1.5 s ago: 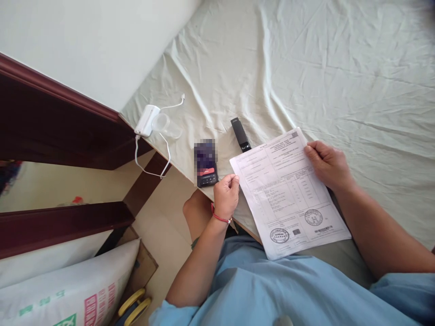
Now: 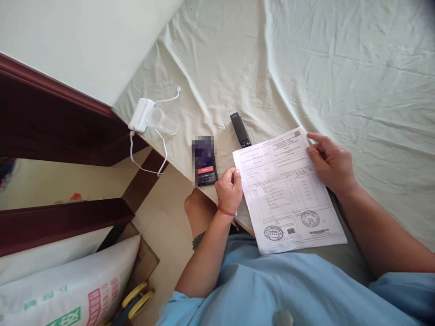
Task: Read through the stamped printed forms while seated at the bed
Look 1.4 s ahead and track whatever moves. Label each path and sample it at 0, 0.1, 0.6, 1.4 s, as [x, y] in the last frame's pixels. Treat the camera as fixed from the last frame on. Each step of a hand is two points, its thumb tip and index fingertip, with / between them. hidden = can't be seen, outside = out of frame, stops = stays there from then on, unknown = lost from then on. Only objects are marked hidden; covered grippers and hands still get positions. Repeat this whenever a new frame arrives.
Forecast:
right hand: [307, 149]/[305, 136] [308, 150]/[304, 138] [308, 149]/[301, 144] [305, 152]/[298, 150]

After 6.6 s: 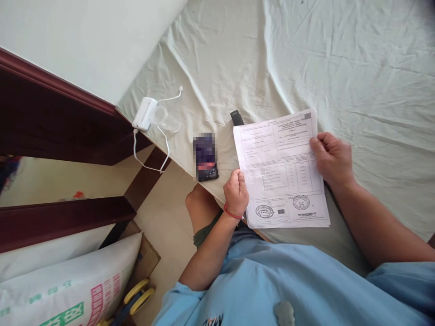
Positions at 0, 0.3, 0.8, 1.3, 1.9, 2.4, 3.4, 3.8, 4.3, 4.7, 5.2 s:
stack of stamped printed forms: [281, 169] [281, 169] [283, 167] [284, 165] [282, 165] [289, 156] [282, 170] [280, 174] [280, 178] stops
left hand: [242, 171]/[244, 174] [241, 172]/[244, 174] [243, 173]/[245, 172] [245, 173]/[247, 174] [242, 172]/[245, 175] [244, 182]/[246, 190] [237, 172]/[242, 177] [235, 163]/[236, 174] [236, 166]/[237, 177] stops
right hand: [311, 140]/[307, 144] [312, 139]/[309, 145] [318, 136]/[315, 144] [318, 136]/[316, 144] [311, 138]/[313, 141] unknown

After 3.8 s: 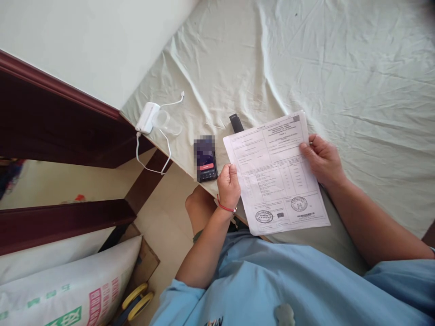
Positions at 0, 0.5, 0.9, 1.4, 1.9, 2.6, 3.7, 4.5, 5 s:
stack of stamped printed forms: [277, 174] [277, 178] [278, 179] [278, 180] [277, 180] [278, 180] [278, 181] [283, 184] [281, 186]
left hand: [234, 164]/[235, 175] [235, 167]/[236, 177] [235, 167]/[237, 177] [235, 167]/[237, 178] [236, 167]/[237, 178] [236, 167]/[237, 177] [236, 166]/[237, 177] [244, 166]/[245, 172] [243, 168]/[243, 174]

